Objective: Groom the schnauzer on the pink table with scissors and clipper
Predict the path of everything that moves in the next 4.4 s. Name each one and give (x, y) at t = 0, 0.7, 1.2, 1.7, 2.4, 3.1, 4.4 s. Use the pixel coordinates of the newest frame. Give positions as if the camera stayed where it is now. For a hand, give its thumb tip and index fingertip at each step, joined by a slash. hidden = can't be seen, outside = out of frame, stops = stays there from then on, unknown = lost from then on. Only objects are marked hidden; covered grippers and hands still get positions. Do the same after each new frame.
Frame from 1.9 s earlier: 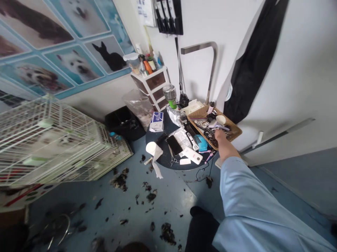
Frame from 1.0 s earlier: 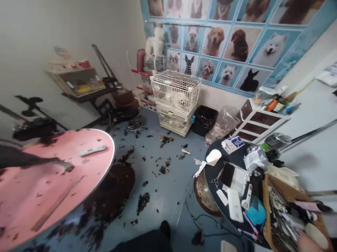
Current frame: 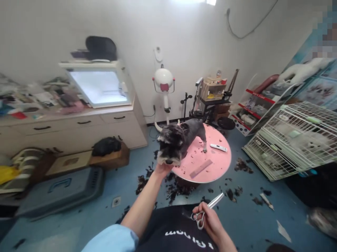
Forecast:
silver grooming scissors: (209, 208) (184, 141) (187, 139) (190, 140) (189, 142) (190, 145) (191, 141)
black and grey schnauzer: (209, 139) (176, 138) (176, 138) (177, 139) (178, 139) (180, 139) (177, 140)
right hand: (203, 200)/(202, 209) (189, 150)/(188, 144) (194, 147)/(193, 144) (196, 152)/(193, 147) (197, 155)/(194, 150) (200, 157)/(198, 150) (205, 149)/(205, 144)

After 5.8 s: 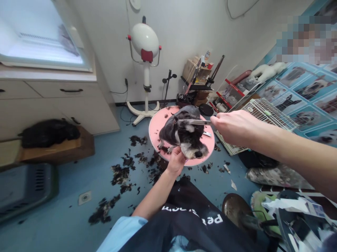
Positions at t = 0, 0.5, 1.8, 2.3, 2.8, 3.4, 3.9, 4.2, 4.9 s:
silver grooming scissors: (198, 122) (198, 132) (199, 129) (201, 121) (203, 116) (197, 113) (196, 110) (190, 111) (191, 116)
black and grey schnauzer: (184, 133) (183, 131) (179, 131) (179, 130) stops
left hand: (188, 149)/(187, 151) (176, 149)/(175, 146) (166, 152)/(167, 146) (168, 151)/(168, 147) (172, 150)/(172, 146) (174, 149)/(174, 145) (173, 149)/(174, 147) (172, 148)/(172, 145) (168, 149)/(168, 146)
right hand: (222, 131)/(217, 130) (213, 142)/(210, 136) (210, 141)/(209, 138) (217, 133)/(212, 131) (219, 126)/(213, 125) (218, 118)/(216, 118) (216, 114)/(215, 113) (212, 114)/(212, 114) (208, 123)/(205, 124)

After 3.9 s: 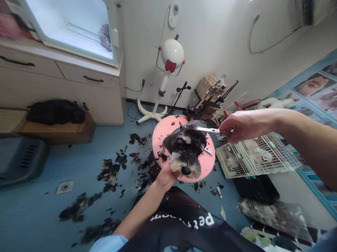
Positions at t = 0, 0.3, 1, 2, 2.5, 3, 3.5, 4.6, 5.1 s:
silver grooming scissors: (213, 130) (207, 130) (205, 134) (202, 148) (195, 155) (205, 158) (204, 158) (213, 152) (215, 142)
left hand: (180, 164)/(181, 161) (179, 162)/(179, 158) (174, 161)/(174, 157) (168, 160)/(169, 154) (168, 158)/(169, 153) unknown
right hand: (233, 140)/(233, 139) (229, 138)/(228, 138) (221, 146)/(217, 145) (208, 163)/(205, 158) (195, 167)/(194, 161) (204, 167)/(201, 161) (202, 170)/(199, 163) (220, 163)/(212, 156) (227, 156)/(216, 150)

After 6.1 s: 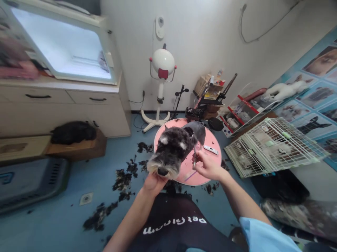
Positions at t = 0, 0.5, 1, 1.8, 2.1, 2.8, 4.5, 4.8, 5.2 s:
silver grooming scissors: (192, 151) (183, 159) (183, 159) (187, 159) (189, 159) (194, 154) (183, 182) (180, 191) hidden
black and grey schnauzer: (175, 147) (172, 146) (172, 146) (173, 145) (173, 144) (172, 145) (174, 143) (174, 143) (180, 142)
left hand: (158, 166)/(161, 157) (155, 166)/(157, 160) (158, 164)/(160, 161) (153, 164)/(157, 158) (153, 165)/(156, 157) (153, 164)/(157, 155) (177, 183)/(173, 189) (167, 170)/(167, 167) (169, 158)/(168, 153)

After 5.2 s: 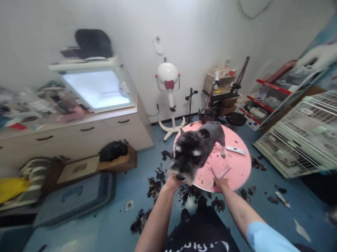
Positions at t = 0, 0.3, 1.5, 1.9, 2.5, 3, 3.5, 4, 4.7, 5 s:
silver grooming scissors: hidden hidden (223, 121) (219, 133) (233, 153) (218, 146) (215, 144) (210, 144) stops
purple metal comb: (223, 174) (220, 167) (203, 132) (209, 109) hidden hidden hidden hidden hidden hidden
black and grey schnauzer: (194, 149) (198, 147) (195, 149) (191, 148) (192, 146) (189, 145) (188, 145) stops
left hand: (185, 169)/(184, 162) (191, 161)/(193, 161) (186, 161)/(188, 156) (181, 161)/(185, 159) (190, 167)/(194, 161) (191, 161)/(199, 169) (191, 164)/(198, 172) (189, 165)/(198, 173) (188, 165)/(197, 174) (189, 167)/(197, 176)

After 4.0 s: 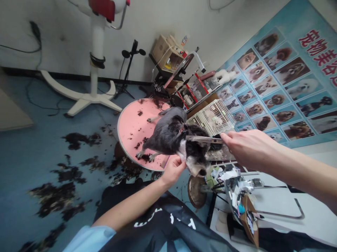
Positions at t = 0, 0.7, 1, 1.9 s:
silver grooming scissors: (207, 140) (210, 140) (210, 139) (211, 125)
right hand: (239, 150)/(231, 147) (235, 148)/(231, 146) (238, 147)/(231, 145) (217, 140)/(212, 141)

